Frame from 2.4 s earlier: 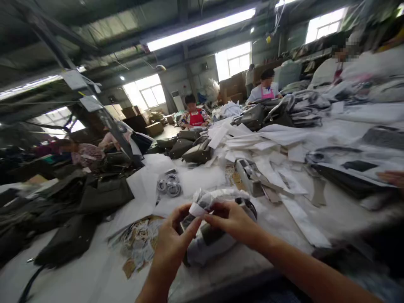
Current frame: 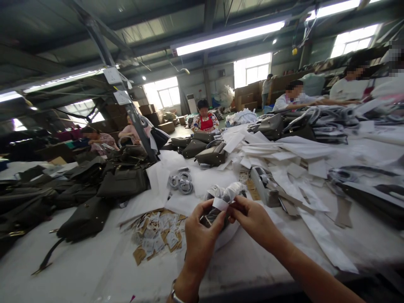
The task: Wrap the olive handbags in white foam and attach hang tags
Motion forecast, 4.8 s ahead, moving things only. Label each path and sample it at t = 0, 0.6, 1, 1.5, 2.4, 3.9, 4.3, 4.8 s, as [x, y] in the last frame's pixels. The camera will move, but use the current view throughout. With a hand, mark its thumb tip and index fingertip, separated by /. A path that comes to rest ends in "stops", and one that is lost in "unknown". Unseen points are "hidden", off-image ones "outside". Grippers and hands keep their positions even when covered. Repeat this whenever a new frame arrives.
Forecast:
olive handbag wrapped in white foam: [223, 214] [228, 214] [232, 216] [235, 215] [222, 214] [216, 220] stops
hang tag with string: hidden hidden hidden hidden hidden hidden [152, 214] [242, 262]
left hand: [223, 211]/[217, 202] [226, 215]/[220, 206] [229, 218]/[223, 209] [226, 216]/[221, 206] [207, 231]/[201, 228] [166, 199]/[167, 200] [163, 184]/[163, 186] [211, 204]/[214, 195]
right hand: [227, 208]/[223, 208] [231, 211]/[226, 209] [230, 210]/[226, 208] [229, 206]/[223, 200] [237, 230]/[236, 212] [256, 248]/[250, 235] [221, 225]/[215, 213] [222, 228]/[215, 226]

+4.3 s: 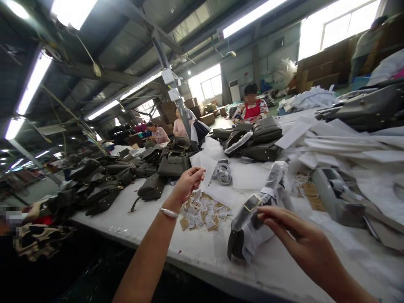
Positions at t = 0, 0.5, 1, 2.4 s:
hang tag with string: [197, 194] [290, 266] [259, 247] [237, 223]
left hand: [206, 170]/[206, 172] [255, 197]/[260, 189] [250, 225]/[252, 220] [235, 221]/[236, 210]
right hand: [265, 221]/[258, 209] [266, 224]/[256, 220] [253, 223]/[250, 228] [241, 219]/[234, 214]

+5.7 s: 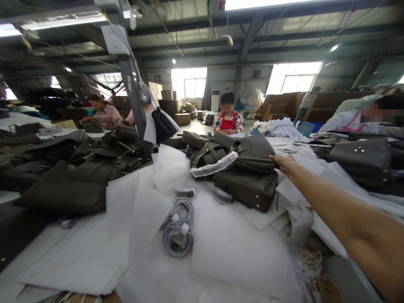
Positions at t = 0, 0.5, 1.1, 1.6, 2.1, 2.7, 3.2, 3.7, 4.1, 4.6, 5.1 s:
olive handbag with gold clasp: hidden [302, 151] hidden hidden hidden outside stops
thin white foam sheet: hidden hidden hidden hidden hidden hidden outside [238, 255] [244, 294] hidden hidden

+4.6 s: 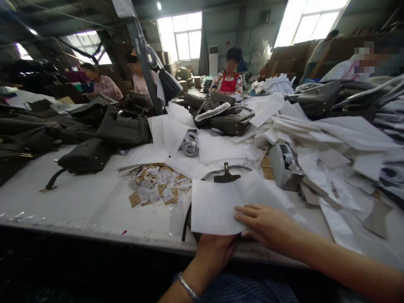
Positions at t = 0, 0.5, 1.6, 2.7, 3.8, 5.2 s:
olive handbag with gold clasp: [227, 206] [227, 206] [227, 206] [227, 206] [227, 206] [239, 211]
thin white foam sheet: [230, 205] [236, 208] [247, 211] [248, 203] [233, 169] [245, 188]
left hand: [239, 243]/[243, 224] [237, 244]/[241, 227] [233, 220]/[235, 205] [234, 229]/[237, 211] [226, 189]/[222, 189] [237, 232]/[240, 206]
right hand: [245, 230]/[234, 215] [244, 231]/[229, 208] [250, 231]/[237, 214] [252, 229]/[238, 212] [244, 190]/[241, 186] [240, 191]/[243, 191]

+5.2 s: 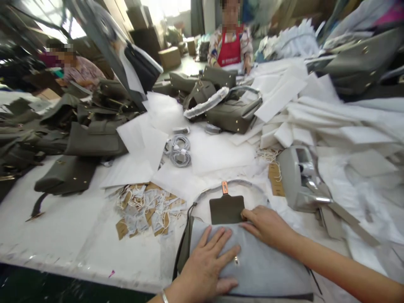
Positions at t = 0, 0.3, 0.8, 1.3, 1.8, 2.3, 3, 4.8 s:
olive handbag with gold clasp: [240, 252] [242, 246] [235, 251] [237, 264] [238, 265] [240, 267] [236, 262] [238, 268]
thin white foam sheet: [246, 259] [251, 255] [242, 274] stops
left hand: [236, 289]/[241, 251] [233, 281]/[241, 252] [233, 267]/[236, 251] [235, 300]/[241, 289] [228, 300]/[244, 301] outside [235, 301]/[247, 302] [236, 299]/[250, 292]
right hand: [242, 222]/[245, 220] [228, 195]/[223, 186] [240, 289]/[225, 274] [243, 289]/[227, 273] [243, 275]/[229, 265] [243, 275]/[229, 260] [232, 268]/[237, 264] outside

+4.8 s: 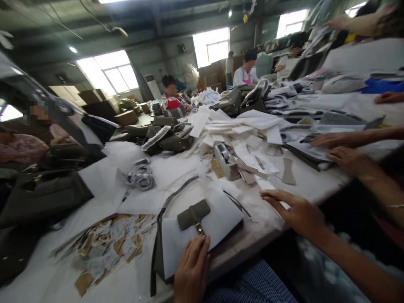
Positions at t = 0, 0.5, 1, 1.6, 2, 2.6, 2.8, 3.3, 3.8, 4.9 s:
flat white foam strip: hidden [215, 136] [193, 181] [197, 208] [192, 232] [190, 238] [197, 233] [197, 232] [196, 229] [197, 225]
right hand: [266, 201]/[261, 195] [206, 146]/[207, 141] [216, 173]/[209, 171] [203, 212]/[194, 194] [211, 235]/[194, 225] [214, 247]/[197, 227] [255, 219]/[250, 221] [306, 263]/[301, 252] unknown

